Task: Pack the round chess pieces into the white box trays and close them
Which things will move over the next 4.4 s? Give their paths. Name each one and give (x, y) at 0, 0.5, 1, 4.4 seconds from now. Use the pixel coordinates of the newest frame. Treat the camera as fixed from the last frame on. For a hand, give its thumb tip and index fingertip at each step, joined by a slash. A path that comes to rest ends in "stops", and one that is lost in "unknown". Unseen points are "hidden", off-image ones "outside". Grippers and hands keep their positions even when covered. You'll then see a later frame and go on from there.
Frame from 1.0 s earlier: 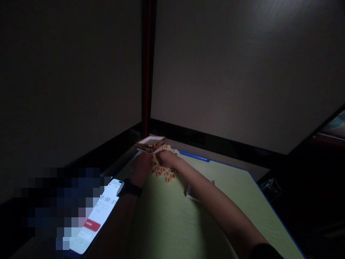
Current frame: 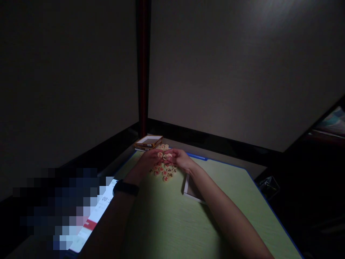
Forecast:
right hand: (163, 158)/(164, 154) (162, 162)/(164, 160) (176, 164)/(170, 165) (152, 161)/(153, 155)

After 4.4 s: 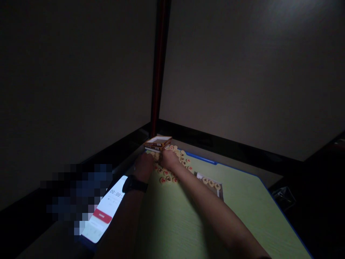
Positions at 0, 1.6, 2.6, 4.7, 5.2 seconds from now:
round chess piece with red character: hidden hidden hidden (173, 161) (175, 169)
right hand: (161, 161)/(162, 155) (173, 180)/(169, 175) (169, 169)/(164, 168) (174, 160)/(171, 157) (177, 163)/(174, 165)

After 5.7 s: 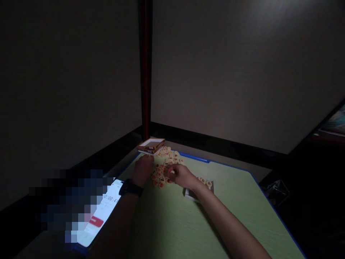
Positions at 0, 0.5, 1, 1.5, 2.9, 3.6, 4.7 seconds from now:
left hand: (150, 163)/(153, 163) (148, 162)/(149, 164) (148, 161)/(148, 164) (148, 160)/(150, 164) (148, 161)/(152, 161) (153, 162)/(155, 162) (139, 153)/(139, 158)
right hand: (170, 178)/(167, 178) (174, 189)/(166, 191) (172, 188)/(168, 185) (171, 185)/(169, 185) (179, 186)/(173, 183) (181, 176)/(174, 176) (168, 161)/(162, 160)

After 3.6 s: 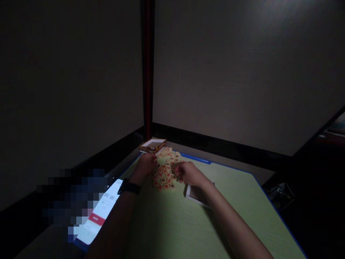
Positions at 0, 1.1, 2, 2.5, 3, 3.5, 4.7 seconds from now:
round wooden chess piece: hidden hidden (181, 153) (196, 174) (193, 176) stops
left hand: (154, 162)/(157, 162) (141, 153)/(141, 158) (147, 162)/(151, 158) (149, 162)/(151, 159) (149, 161)/(151, 158) (148, 161)/(151, 158) (148, 160)/(150, 161)
right hand: (182, 177)/(175, 177) (169, 162)/(163, 160) (180, 157)/(180, 154) (197, 178)/(193, 177) (195, 180)/(192, 178) (197, 181)/(193, 176) (207, 165)/(203, 165)

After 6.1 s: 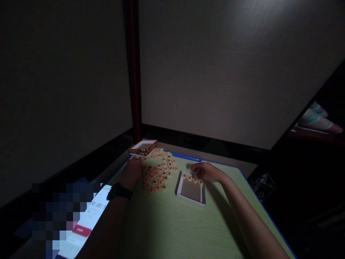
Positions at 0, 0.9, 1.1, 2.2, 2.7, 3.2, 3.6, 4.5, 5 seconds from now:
round wooden chess piece: hidden (153, 158) (158, 160) (182, 162) (179, 166) (172, 185) (173, 188) (171, 183) (171, 183)
left hand: (138, 165)/(141, 164) (152, 158)/(153, 158) (158, 161)/(158, 158) (144, 159)/(145, 158) (145, 159)/(149, 160) (141, 162)/(141, 163) (141, 164)/(142, 165) stops
right hand: (198, 178)/(190, 172) (186, 170)/(181, 167) (167, 169)/(161, 157) (179, 167)/(177, 162) (175, 170)/(175, 167) (175, 189)/(172, 192) (173, 194)/(174, 195) (175, 186)/(171, 188) (176, 185)/(173, 188)

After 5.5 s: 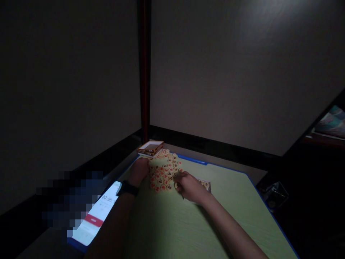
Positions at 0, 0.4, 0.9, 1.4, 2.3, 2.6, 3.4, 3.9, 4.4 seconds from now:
round wooden chess piece: (176, 186) (176, 182) (190, 170) (183, 175) hidden hidden hidden hidden (195, 171)
right hand: (180, 187)/(177, 190) (180, 184)/(176, 186) (194, 174)/(188, 172) (186, 179)/(181, 176) (170, 178)/(166, 181) (173, 172)/(170, 175) (172, 180)/(170, 181) (176, 182)/(173, 181) (198, 176)/(192, 172)

